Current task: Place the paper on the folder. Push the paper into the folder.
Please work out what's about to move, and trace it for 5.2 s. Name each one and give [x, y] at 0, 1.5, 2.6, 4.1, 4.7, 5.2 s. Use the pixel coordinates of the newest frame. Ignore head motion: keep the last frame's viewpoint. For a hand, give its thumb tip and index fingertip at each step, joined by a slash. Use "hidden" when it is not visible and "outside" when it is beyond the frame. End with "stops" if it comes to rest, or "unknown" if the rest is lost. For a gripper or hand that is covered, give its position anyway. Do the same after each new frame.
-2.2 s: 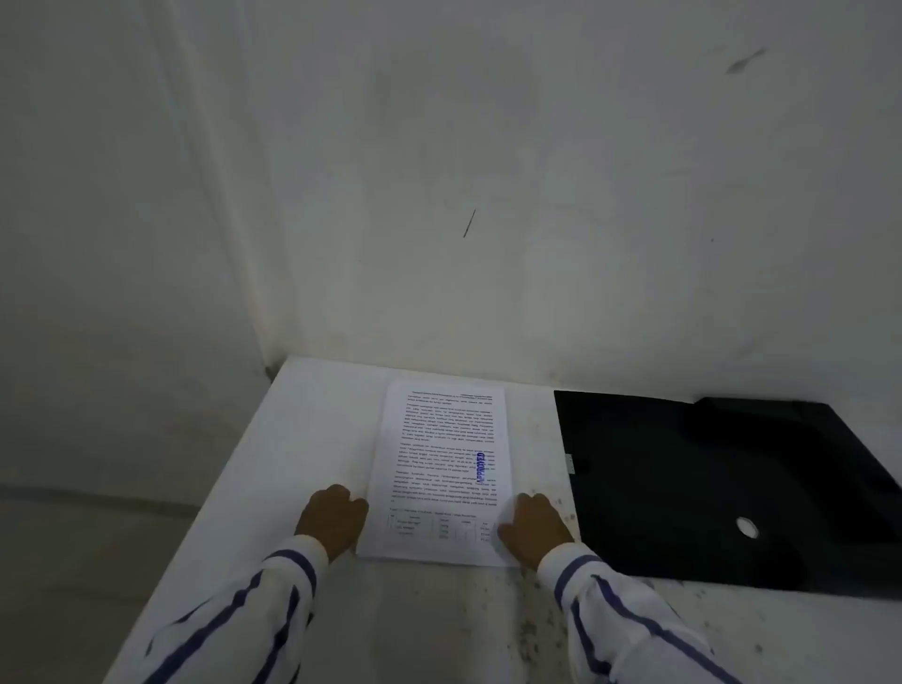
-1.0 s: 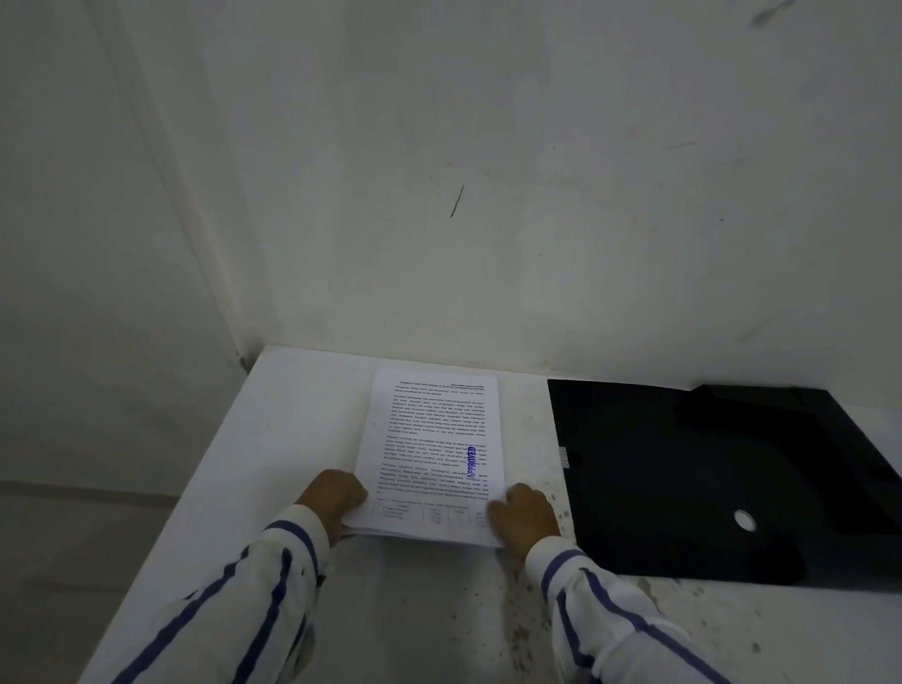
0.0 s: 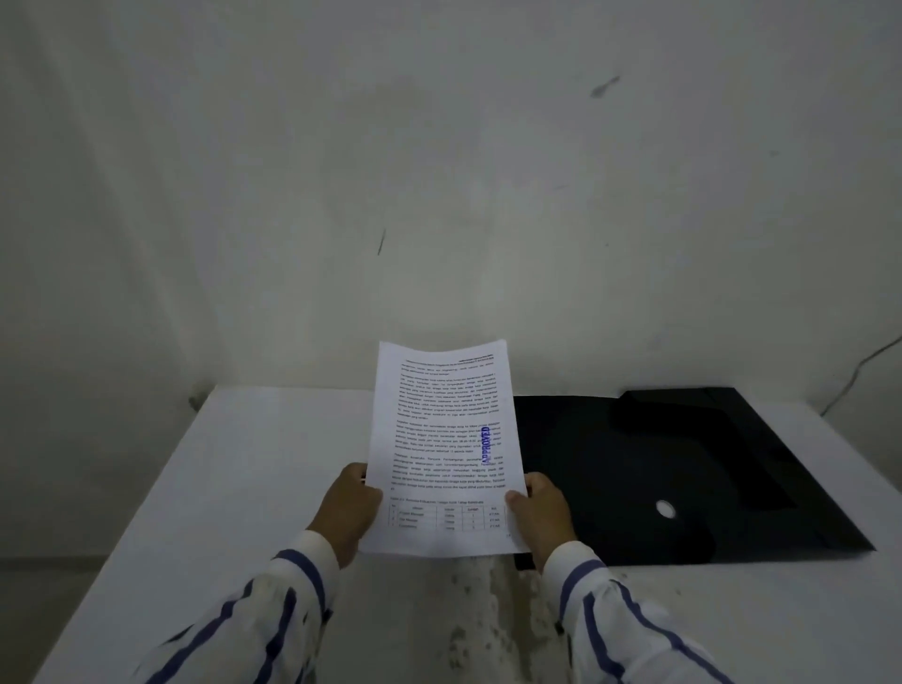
stamped printed paper stack: [444, 448] [623, 478] [621, 478] [728, 468] [739, 468] [755, 465]
left hand: [377, 492]/[400, 486] [554, 511]/[560, 505] [562, 518]/[556, 505] [657, 501]/[672, 499] [659, 500]/[663, 479] [687, 505]/[683, 479]
right hand: [512, 491]/[506, 488] [688, 508]/[675, 504] [742, 531]/[742, 506] [787, 513]/[797, 491] stops

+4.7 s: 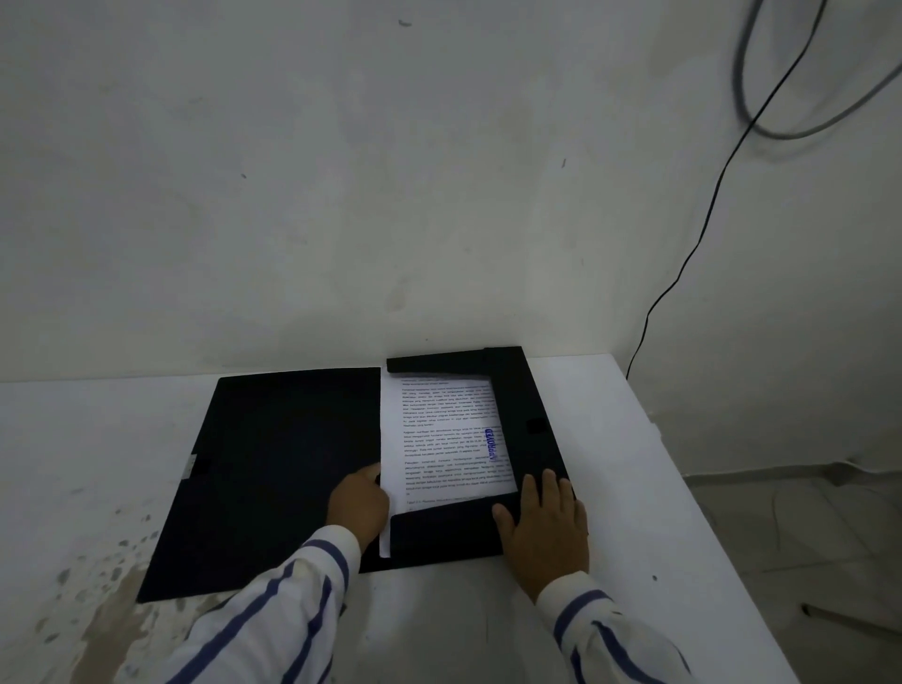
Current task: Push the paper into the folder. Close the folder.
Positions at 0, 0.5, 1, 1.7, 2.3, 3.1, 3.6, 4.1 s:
stamped printed paper stack: [454, 450] [471, 445] [471, 441] [454, 448] stops
black box folder: [374, 463] [374, 463] [374, 463] [374, 463] [374, 463] [352, 468] [328, 463] [402, 443]
left hand: [367, 492]/[394, 464] [399, 496]/[417, 462] [397, 486]/[415, 464] [367, 490]/[361, 464] [201, 538]/[178, 523] [183, 506]/[176, 519] [159, 431]/[168, 449] [364, 419]/[371, 386]
right hand: [498, 501]/[530, 468] [498, 500]/[530, 468] [498, 501]/[530, 469] [477, 502]/[504, 467] [305, 567]/[323, 511] [297, 564]/[322, 513] [239, 501]/[275, 474] [387, 386]/[388, 341]

